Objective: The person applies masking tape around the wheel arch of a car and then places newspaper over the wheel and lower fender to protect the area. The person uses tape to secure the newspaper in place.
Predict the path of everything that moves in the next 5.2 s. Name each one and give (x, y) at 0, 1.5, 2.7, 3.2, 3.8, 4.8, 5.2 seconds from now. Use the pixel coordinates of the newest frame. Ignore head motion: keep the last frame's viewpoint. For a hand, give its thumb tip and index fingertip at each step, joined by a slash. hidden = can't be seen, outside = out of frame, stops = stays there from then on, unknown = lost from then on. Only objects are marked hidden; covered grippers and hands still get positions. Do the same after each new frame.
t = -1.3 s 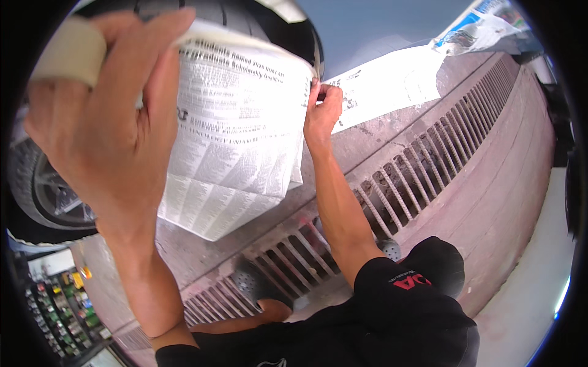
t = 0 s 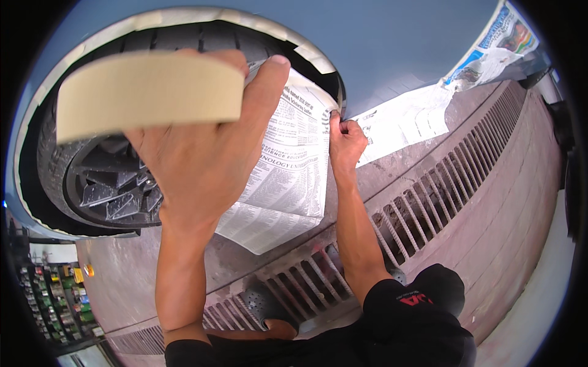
roll of beige masking tape: (150, 95) (181, 178) (178, 163) (194, 159) (194, 162) (158, 83) (265, 24)
black-and-white newspaper sheet: (271, 165) (287, 176) (284, 173) (288, 177) (291, 176) (276, 168) (276, 184)
left hand: (246, 92)/(280, 64) (276, 107)/(295, 98) (274, 103)/(299, 89) (295, 98)/(314, 90) (298, 101)/(315, 92) (262, 87)/(283, 65) (271, 71)/(264, 50)
right hand: (335, 114)/(338, 130) (336, 107)/(343, 127) (336, 102)/(347, 128) (329, 106)/(347, 131) (334, 101)/(349, 125) (340, 97)/(352, 119) (342, 94)/(355, 118)

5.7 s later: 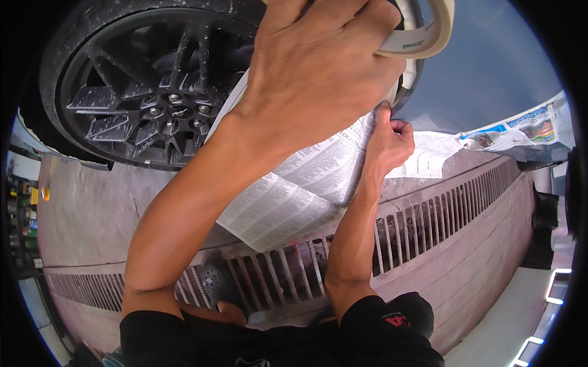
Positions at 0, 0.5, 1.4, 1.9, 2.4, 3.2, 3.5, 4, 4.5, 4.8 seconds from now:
roll of beige masking tape: (390, 17) (399, 18) (318, 60) (371, 47) (344, 43) (355, 38) (369, 39) outside outside outside
black-and-white newspaper sheet: (299, 163) (300, 163) (320, 171) (312, 184) (341, 173) (351, 176) (352, 173) (351, 169) (345, 172) (350, 175)
left hand: (390, 55)/(398, 36) (395, 68)/(389, 53) (370, 104)/(382, 96) (393, 104)/(406, 90) (390, 108)/(394, 98) (391, 109)/(399, 100) (394, 110)/(408, 100) (412, 72)/(439, 55) (414, 67)/(419, 53) (411, 55)/(430, 35)
right hand: (386, 105)/(386, 131) (393, 103)/(389, 128) (395, 100)/(392, 118) (395, 99)/(392, 118) (392, 99)/(393, 115) (392, 87)/(397, 114) (391, 89)/(398, 109) (391, 87)/(394, 112) (390, 88)/(396, 112) (395, 95)/(395, 117)

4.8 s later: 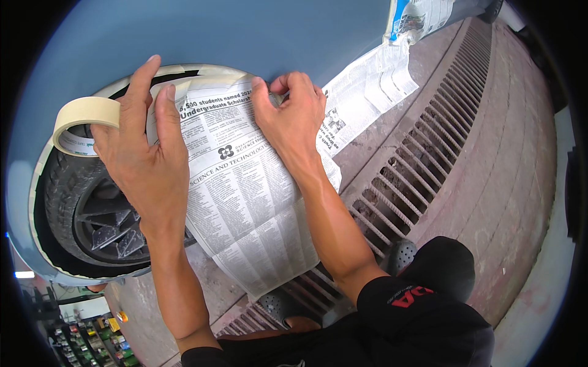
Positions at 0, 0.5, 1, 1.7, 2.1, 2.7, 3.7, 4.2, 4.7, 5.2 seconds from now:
roll of beige masking tape: (90, 127) (83, 134) (81, 123) (86, 129) (87, 130) (89, 133) (118, 138) (115, 136) (124, 124) (129, 121)
black-and-white newspaper sheet: (248, 182) (245, 181) (240, 179) (241, 177) (241, 174) (241, 175) (240, 176) stops
left hand: (172, 91)/(163, 67) (165, 93)/(149, 94) (163, 85)/(150, 85) (161, 82)/(149, 86) (158, 84)/(150, 87) (158, 84)/(148, 89) (148, 83)/(142, 98) (146, 79)/(142, 95) (149, 78)/(140, 98) (157, 78)/(152, 91)
right hand: (253, 83)/(275, 94) (229, 87)/(263, 93) (221, 88)/(256, 97) (224, 80)/(259, 98) (233, 81)/(258, 100) (213, 79)/(246, 103) (206, 74)/(236, 101) (202, 75)/(234, 101) (225, 83)/(252, 107) (235, 81)/(255, 106)

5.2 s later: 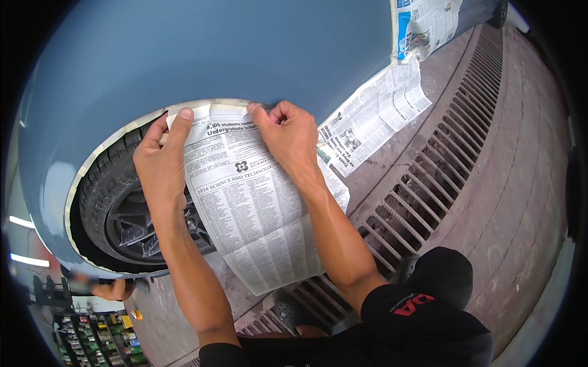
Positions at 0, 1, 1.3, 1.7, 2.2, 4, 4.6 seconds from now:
roll of beige masking tape: (164, 140) hidden hidden hidden hidden (145, 237) (132, 232)
black-and-white newspaper sheet: (255, 194) (258, 197) (258, 196) (259, 195) (259, 196) (227, 186) (219, 180)
left hand: (187, 108)/(183, 116) (191, 116)/(195, 117) (192, 113)/(195, 115) (189, 113)/(193, 114) (188, 112)/(192, 114) (170, 224)/(166, 225) (157, 220)/(150, 216)
right hand: (254, 109)/(271, 131) (253, 111)/(270, 131) (249, 112)/(268, 130) (260, 111)/(274, 128) (262, 108)/(276, 125) (266, 124)/(271, 112) (268, 110)/(273, 105)

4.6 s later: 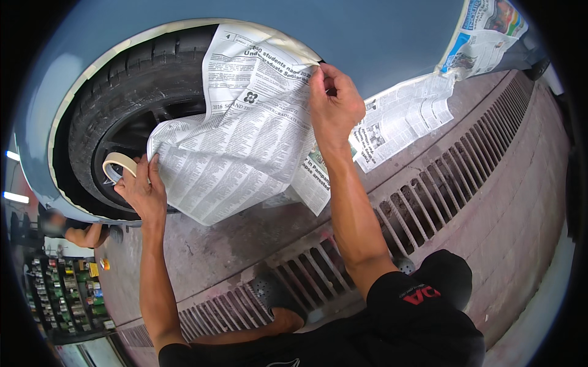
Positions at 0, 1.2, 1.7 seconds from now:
roll of beige masking tape: (121, 170) (319, 230) (314, 237)
black-and-white newspaper sheet: (241, 128) (250, 150) (273, 162)
left hand: (154, 160)/(147, 155) (353, 244)/(357, 227) (353, 97)/(331, 79)
right hand: (317, 71)/(323, 68) (333, 77)/(326, 65) (335, 63)/(339, 55)

